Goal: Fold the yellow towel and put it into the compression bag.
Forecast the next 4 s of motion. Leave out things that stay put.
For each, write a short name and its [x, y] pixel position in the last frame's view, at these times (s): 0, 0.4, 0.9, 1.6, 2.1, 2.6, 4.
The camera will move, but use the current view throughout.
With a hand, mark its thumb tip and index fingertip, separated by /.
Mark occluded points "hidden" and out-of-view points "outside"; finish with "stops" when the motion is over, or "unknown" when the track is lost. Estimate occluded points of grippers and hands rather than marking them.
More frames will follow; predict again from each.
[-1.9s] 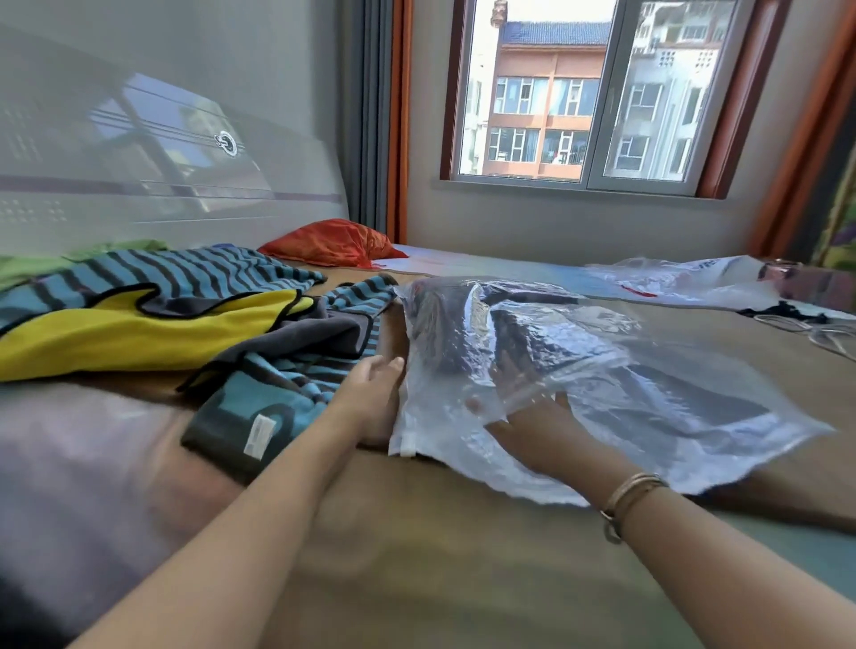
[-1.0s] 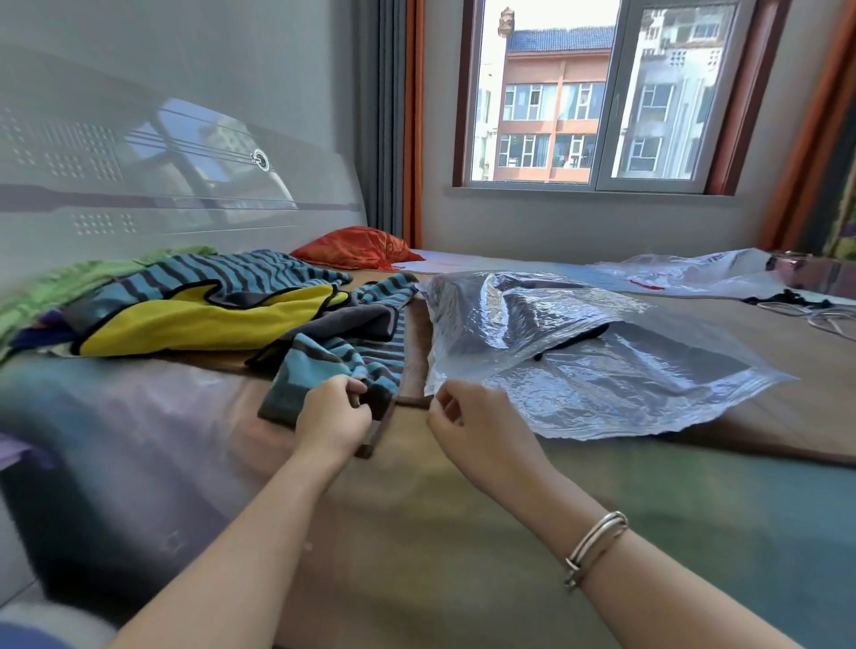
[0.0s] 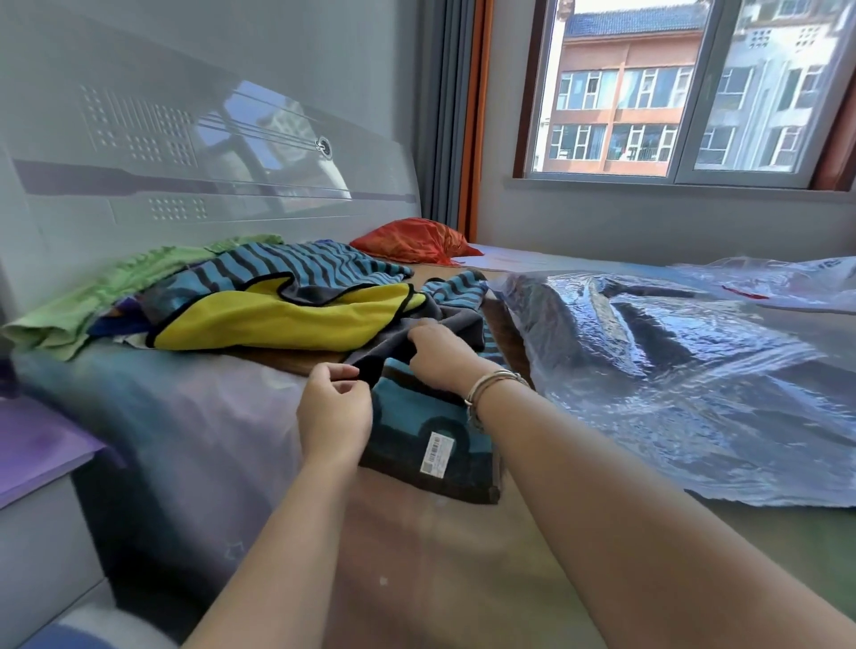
yellow and gray towel: [417, 335] [495, 302] [747, 322] [693, 461] [744, 504] [749, 496] [763, 622]
blue striped towel: [431, 401] [518, 405] stops
left hand: [353, 379]/[353, 365] [469, 363]/[404, 293] [805, 300]/[766, 305] [738, 317]/[685, 362] [817, 525]/[758, 455] [666, 396]/[646, 416] [761, 387]/[819, 414]
right hand: [420, 350]/[414, 347] [513, 259]/[514, 242] [830, 193]/[799, 218] [836, 372]/[847, 345] outside/[838, 352] outside [810, 429]/[798, 429]

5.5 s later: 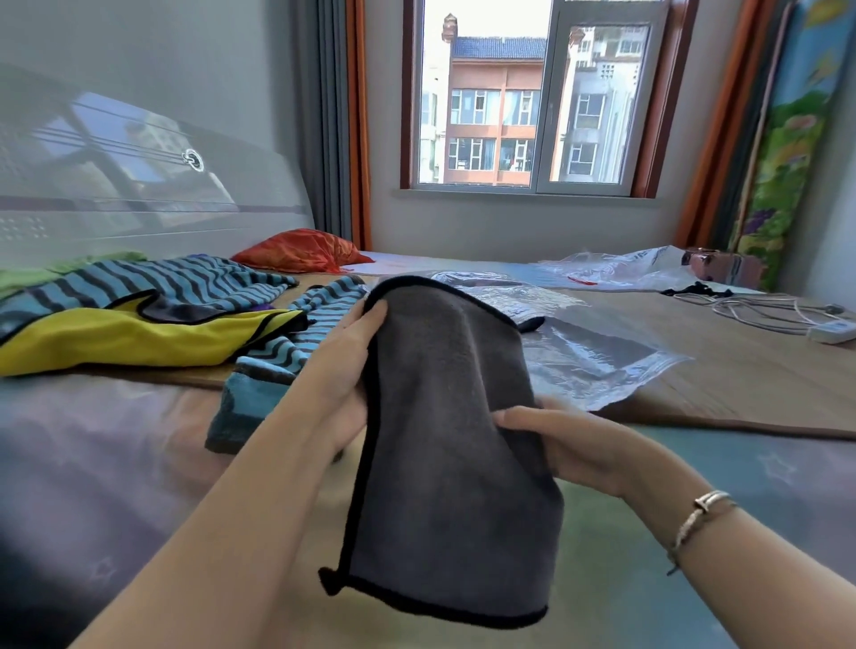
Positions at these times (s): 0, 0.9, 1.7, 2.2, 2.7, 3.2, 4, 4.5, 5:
clear plastic compression bag: [562, 335] [562, 335] [562, 335] [562, 335] [562, 335] [530, 304] [520, 301] [528, 307] [528, 301]
yellow and gray towel: [448, 455] [508, 432] [495, 458] [537, 429] [523, 438] [512, 380] [493, 312] [512, 319] [507, 307]
left hand: [388, 300]/[404, 286] [463, 388]/[475, 352] [437, 428]/[426, 423] [483, 404]/[487, 385] [501, 396]/[516, 381] [505, 308]/[492, 283] [449, 262]/[470, 211] [470, 274]/[489, 228] [460, 249]/[488, 204]
right hand: [487, 419]/[464, 419] [579, 368]/[600, 342] [559, 436]/[574, 430] [569, 394]/[573, 361] [544, 387]/[533, 363] [535, 337]/[537, 333] [513, 297]/[531, 280] [478, 297]/[469, 302] [457, 295]/[471, 290]

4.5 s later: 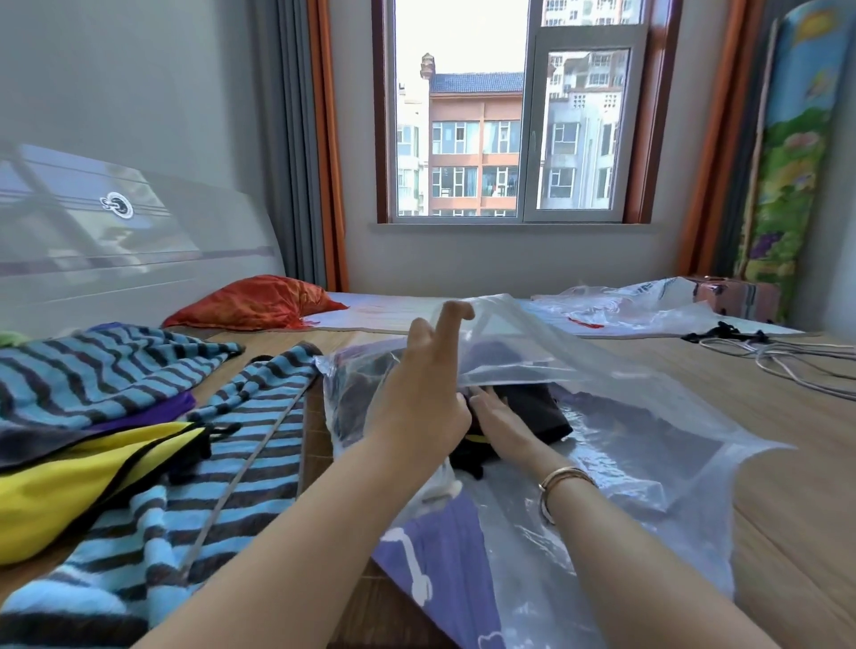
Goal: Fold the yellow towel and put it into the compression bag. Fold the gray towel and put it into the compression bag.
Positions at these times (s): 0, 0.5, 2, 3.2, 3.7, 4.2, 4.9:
clear plastic compression bag: [548, 448] [538, 424] outside stops
yellow and gray towel: [515, 422] [505, 397] [496, 434] stops
yellow and gray towel: [80, 484] [80, 484] [80, 484] outside [183, 447] [314, 457] [369, 580]
yellow and gray towel: hidden hidden hidden [28, 515] outside outside hidden
blue striped towel: [194, 502] [194, 502] [170, 568] [92, 578] stops
left hand: [447, 388]/[474, 315] [430, 347]/[470, 276] outside outside [98, 643]/outside [141, 606]/[127, 627] outside
right hand: [465, 393]/[452, 393] [436, 386]/[455, 368] outside [65, 429]/[22, 426] [162, 494]/[124, 392] [314, 505]/[322, 443] [524, 600]/[527, 582]

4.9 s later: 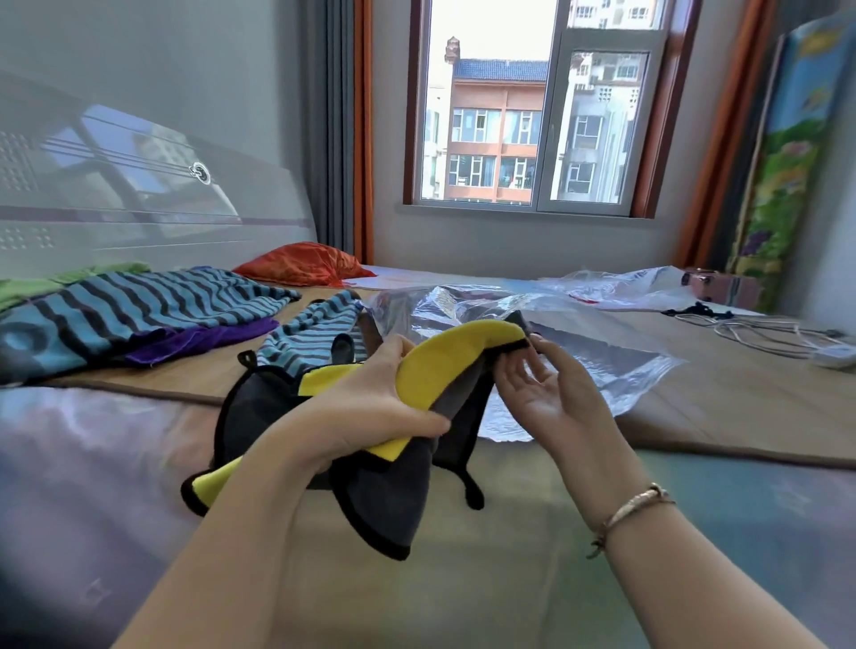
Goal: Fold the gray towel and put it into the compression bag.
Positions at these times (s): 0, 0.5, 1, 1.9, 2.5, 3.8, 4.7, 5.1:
yellow and gray towel: [421, 408] [476, 467] [493, 472] [475, 496] [513, 538] [515, 522] [539, 502] [587, 470]
left hand: [457, 421]/[436, 364] [513, 404]/[527, 410] [464, 387]/[483, 386] [455, 394]/[455, 400] [509, 433]/[499, 430] [452, 393]/[416, 410] [452, 395]/[451, 395] [548, 479]/[475, 371]
right hand: [516, 333]/[517, 335] [515, 391]/[502, 404] [565, 387]/[571, 381] [594, 402]/[585, 382] [545, 428]/[513, 418] [576, 387]/[588, 388] [594, 355]/[601, 329] [614, 371]/[621, 355]

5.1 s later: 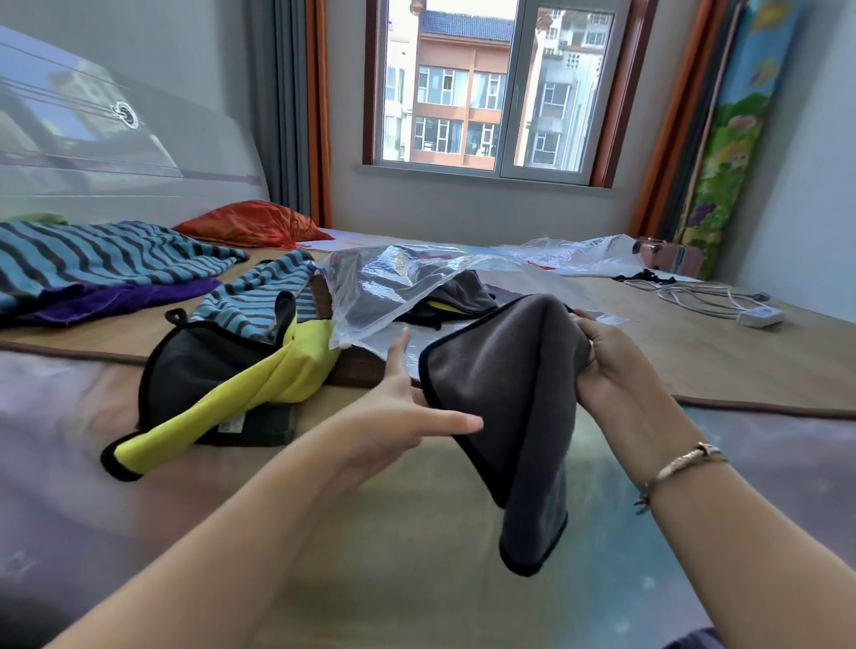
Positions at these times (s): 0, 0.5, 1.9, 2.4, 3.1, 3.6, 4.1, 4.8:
clear plastic compression bag: [448, 294] [448, 294] [448, 294] [484, 261] [488, 268] [472, 279] [472, 284] [463, 268]
yellow and gray towel: [515, 408] [468, 461] [480, 416] [480, 364] [458, 310] [461, 318] [468, 291] [467, 287]
left hand: [482, 423]/[417, 322] [446, 341]/[464, 322] [420, 387]/[402, 381] [437, 315]/[427, 305] [404, 265]/[424, 214] [422, 260]/[453, 223] [438, 240]/[449, 221] [438, 223]/[440, 221]
right hand: [555, 322]/[562, 306] [499, 381]/[500, 388] [550, 358]/[554, 355] [515, 310]/[512, 303] [488, 273]/[492, 274] [449, 292]/[478, 282] [424, 312]/[456, 278] [418, 277]/[436, 265]

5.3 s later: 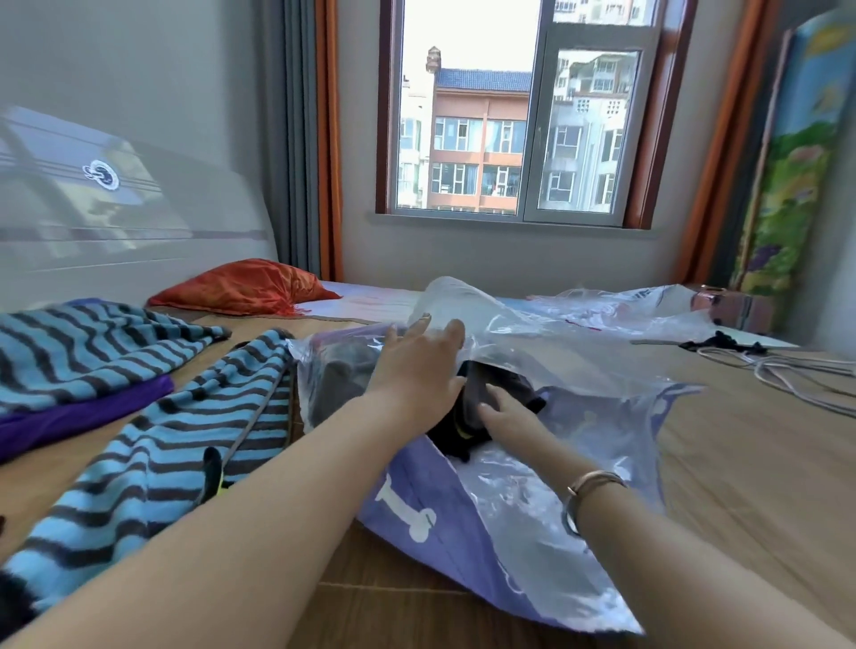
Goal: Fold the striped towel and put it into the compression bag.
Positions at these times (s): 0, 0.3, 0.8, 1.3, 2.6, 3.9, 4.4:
clear plastic compression bag: [502, 435] [540, 626] outside stops
yellow and gray towel: [214, 479] [214, 479] outside outside outside outside outside
left hand: [462, 368]/[456, 337] [347, 444]/[365, 410] outside/[140, 633] outside outside outside outside
right hand: [476, 401]/[480, 383] [476, 488]/[458, 458] outside outside outside outside/[631, 620] outside

